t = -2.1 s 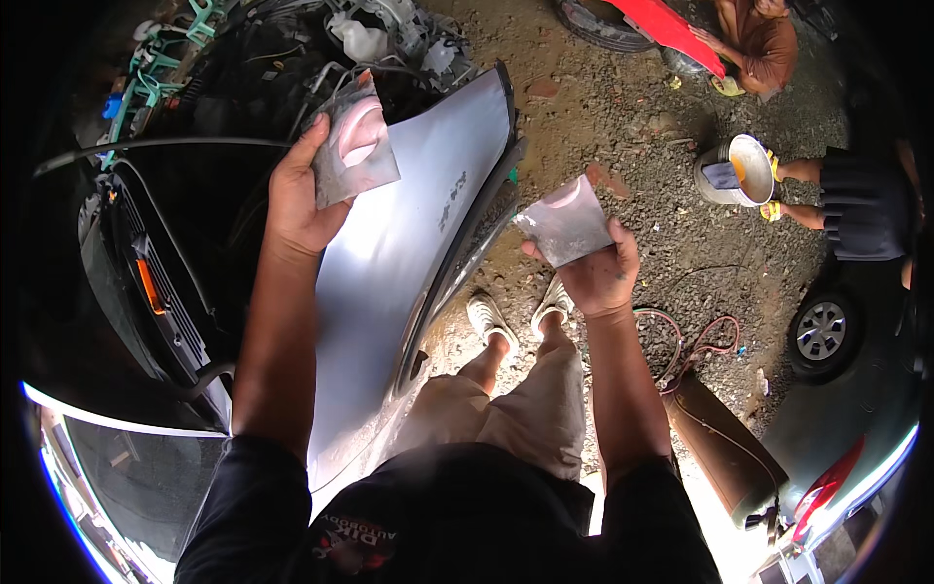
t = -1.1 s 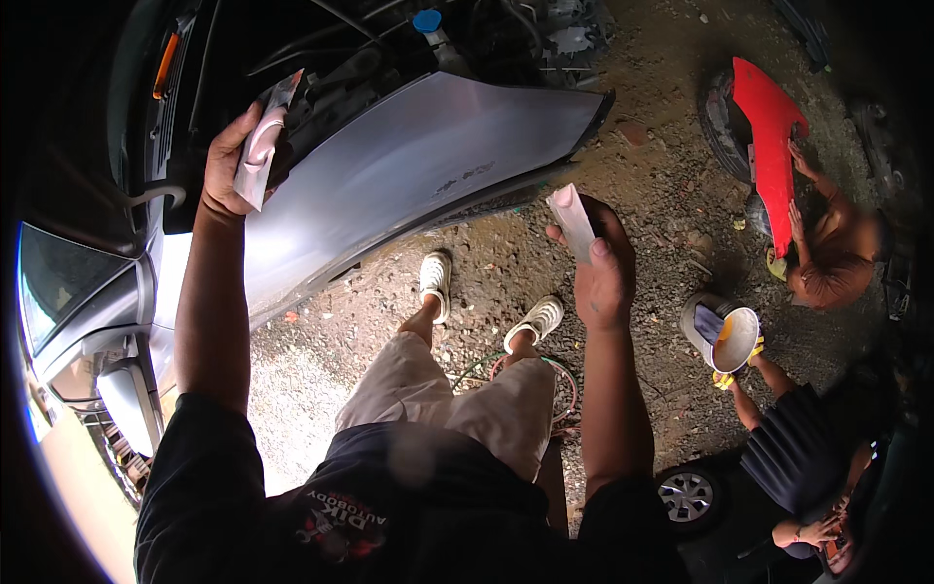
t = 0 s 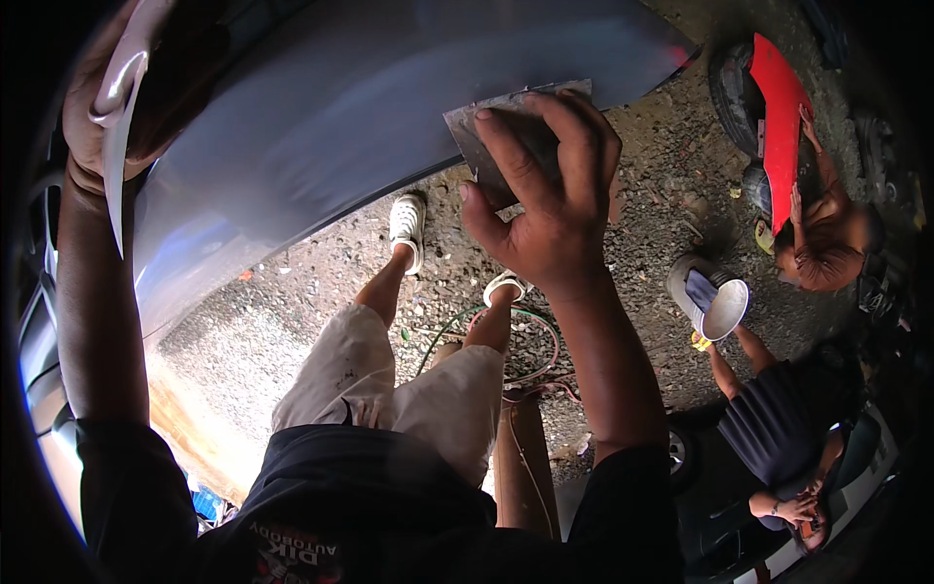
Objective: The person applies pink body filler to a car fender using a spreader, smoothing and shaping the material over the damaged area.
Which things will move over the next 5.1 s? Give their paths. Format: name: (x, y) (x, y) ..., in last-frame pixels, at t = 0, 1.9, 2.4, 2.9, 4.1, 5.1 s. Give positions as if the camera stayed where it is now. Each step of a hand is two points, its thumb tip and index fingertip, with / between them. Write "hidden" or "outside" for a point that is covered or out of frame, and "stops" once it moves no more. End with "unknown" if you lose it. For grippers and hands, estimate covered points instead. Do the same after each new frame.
metal plate with a mound of pink filler: (124, 102) hidden (99, 111) (80, 127) (119, 83) (246, 43)
flat metal filler spreader: (518, 142) (539, 172) (586, 110) (564, 167) (515, 191) (626, 287)
right hand: (479, 182)/(481, 120) (504, 204)/(520, 154) (546, 137)/(570, 86) (528, 192)/(552, 148) (482, 219)/(492, 170) (547, 333)/(596, 281)

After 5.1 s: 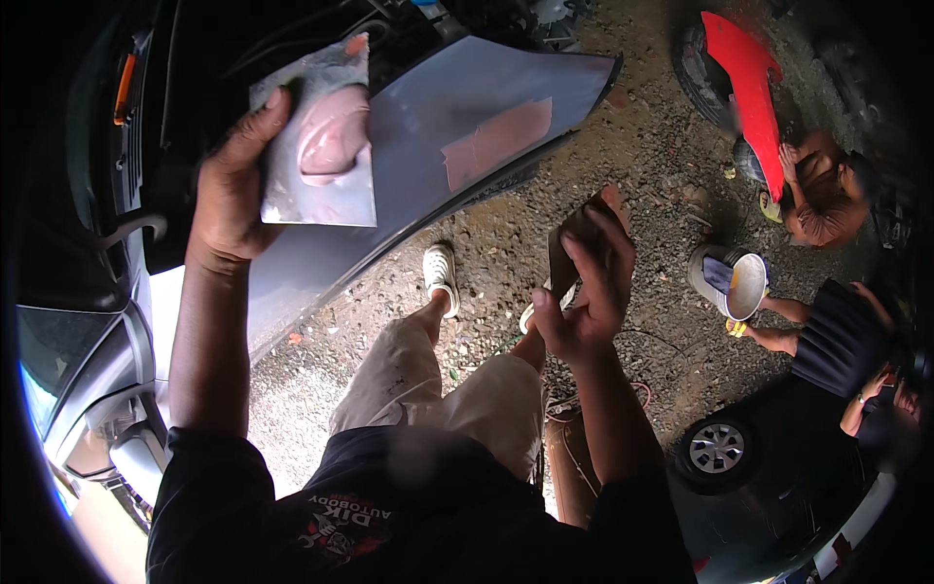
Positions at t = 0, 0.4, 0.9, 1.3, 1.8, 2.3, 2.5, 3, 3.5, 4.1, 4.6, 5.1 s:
metal plate with a mound of pink filler: (321, 136) (466, 203) (451, 189) (364, 71) (327, 104) (325, 124) (324, 123) (300, 120) (323, 113) (299, 128) (292, 118) (302, 118)
flat metal filler spreader: (584, 245) (522, 386) (514, 331) (460, 310) (485, 163) (487, 168) (493, 175) (493, 198) (520, 143) (513, 158) (512, 199) (542, 127)
left hand: (276, 94)/(333, 86) (414, 119)/(519, 138) (434, 119)/(485, 134) (337, 25)/(387, 31) (291, 60)/(339, 63) (273, 70)/(321, 71) (252, 84)/(289, 61) (232, 83)/(270, 59) (278, 70)/(323, 74) (230, 96)/(260, 59) (236, 80)/(266, 52) (248, 88)/(285, 60)
right hand: (540, 292)/(559, 245) (449, 444)/(464, 408) (466, 384)/(476, 312) (468, 324)/(462, 276) (478, 205)/(470, 160) (469, 207)/(464, 164) (471, 214)/(466, 172) (473, 233)/(470, 196) (506, 184)/(504, 139) (496, 190)/(499, 148) (503, 226)/(502, 188) (534, 156)/(536, 113)

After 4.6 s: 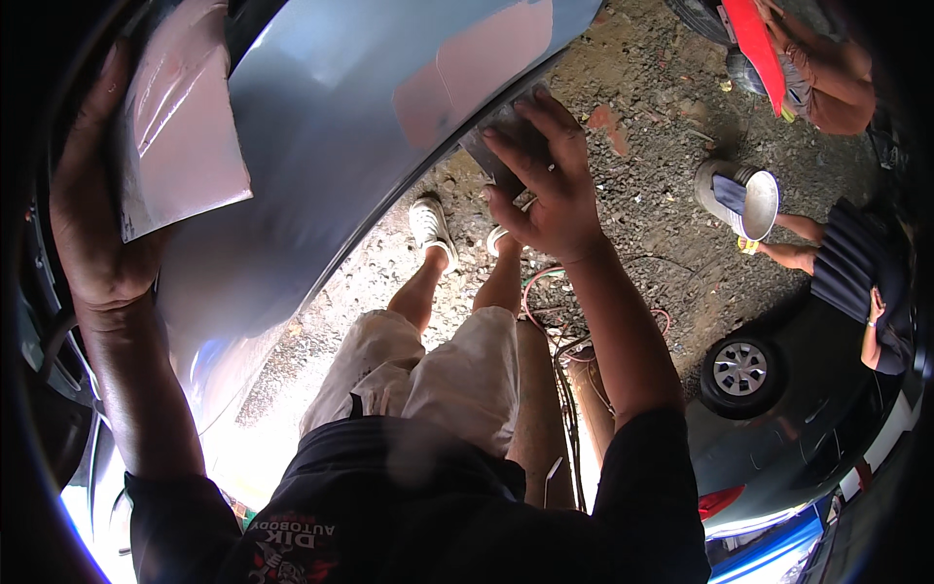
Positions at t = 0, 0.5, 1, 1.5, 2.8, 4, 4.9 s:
metal plate with a mound of pink filler: (181, 120) (184, 117) (182, 123) (207, 100) (313, 90) (270, 45) (345, 29)
flat metal filler spreader: (508, 143) (540, 40) (536, 68) (570, 155) (473, 327) (461, 159) (470, 75)
left hand: (93, 115)/(129, 58) (100, 118)/(146, 56) (95, 142)/(125, 65) (125, 77)/(200, 43) outside (213, 11)/outside outside
right hand: (500, 181)/(492, 132) (531, 82)/(528, 22) (520, 106)/(521, 51) (551, 188)/(561, 130) (425, 420)/(395, 314) (478, 122)/(467, 114) (468, 20)/(455, 27)

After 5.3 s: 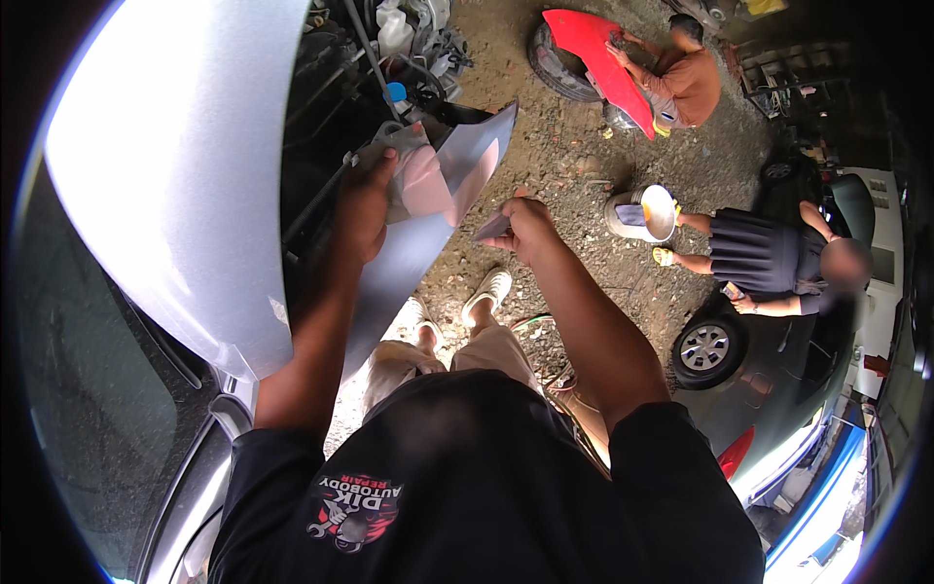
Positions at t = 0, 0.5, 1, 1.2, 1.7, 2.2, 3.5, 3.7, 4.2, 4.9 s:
metal plate with a mound of pink filler: (413, 175) (407, 174) (413, 174) (419, 178) (415, 171) (396, 175) (396, 177) (416, 183) (482, 205) (353, 201)
flat metal filler spreader: (493, 228) (468, 213) (463, 197) (465, 188) (463, 158) (494, 205) (505, 158) (567, 174) (523, 248) (479, 160)
left hand: (385, 152)/(394, 147) (384, 152)/(395, 146) (387, 152)/(395, 145) (392, 151)/(404, 146) (384, 153)/(395, 145) (372, 154)/(385, 147) (376, 155)/(389, 146) (400, 155)/(416, 144) (459, 170)/(484, 172) (325, 168)/(362, 154)
right hand: (501, 206)/(493, 207) (475, 185)/(463, 188) (465, 177)/(456, 181) (464, 169)/(456, 171) (473, 150)/(460, 150) (503, 182)/(495, 187) (520, 139)/(507, 138) (572, 199)/(566, 163) (514, 269)/(516, 233) (474, 177)/(488, 141)

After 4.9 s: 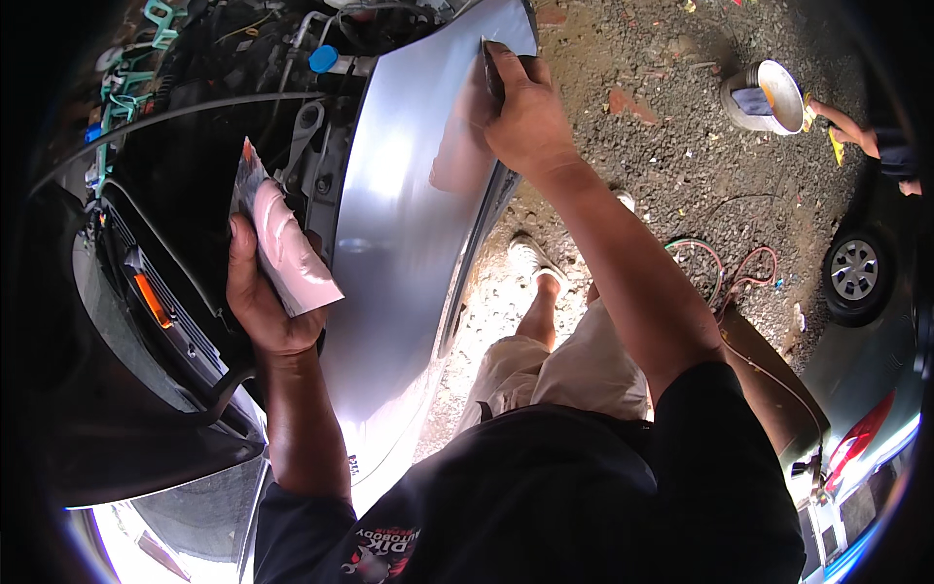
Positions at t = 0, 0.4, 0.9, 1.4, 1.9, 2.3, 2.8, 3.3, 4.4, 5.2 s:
metal plate with a mound of pink filler: (285, 237) (278, 228) (274, 226) (311, 221) (298, 215) (233, 235) (242, 243) (264, 242) (248, 271) (436, 232)
flat metal filler spreader: (496, 76) (459, 133) (438, 220) (397, 347) (490, 200) (506, 64) (463, 167) (469, 291) (491, 166) (575, 336)
left hand: (227, 225)/(265, 177) (227, 221)/(262, 166) (229, 217)/(265, 164) (258, 216)/(305, 169) (232, 203)/(283, 141) (191, 230)/(227, 163) (206, 232)/(239, 175) (217, 235)/(254, 184) (202, 259)/(237, 198) (334, 186)/(439, 118)
right hand: (500, 101)/(497, 44) (461, 162)/(461, 103) (446, 254)/(429, 187) (400, 415)/(358, 415) (501, 246)/(472, 191) (515, 99)/(507, 47) (471, 204)/(466, 137) (453, 332)/(438, 288) (508, 194)/(491, 147) (590, 359)/(554, 330)

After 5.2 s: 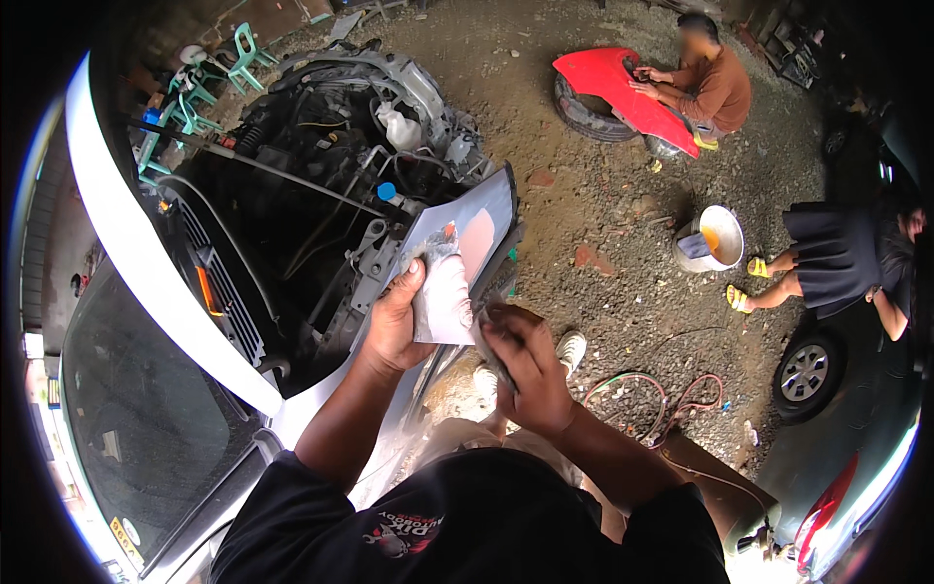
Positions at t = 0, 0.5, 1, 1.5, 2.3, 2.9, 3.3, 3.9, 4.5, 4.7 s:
metal plate with a mound of pink filler: (442, 292) (492, 277) (487, 229) (539, 218) (560, 178) (460, 150) (409, 205) (387, 188) (391, 195) (393, 192)
flat metal filler spreader: (493, 347) (538, 257) (559, 312) (600, 224) (641, 216) (595, 220) (527, 282) (498, 273) (493, 263) (523, 268)
left hand: (414, 261)/(452, 249) (485, 234)/(508, 235) (469, 207)/(491, 204) (511, 185)/(540, 190) (544, 146)/(564, 154) (443, 127)/(463, 130) (390, 179)/(405, 181) (373, 173)/(387, 169) (377, 180)/(385, 173) (379, 170)/(396, 168)
right hand: (504, 373)/(481, 331) (556, 308)/(516, 275) (595, 320)/(547, 295) (613, 260)/(585, 224) (655, 240)/(628, 201) (619, 231)/(583, 208) (533, 277)/(523, 274) (501, 265)/(496, 267) (498, 258)/(494, 258) (526, 266)/(520, 266)

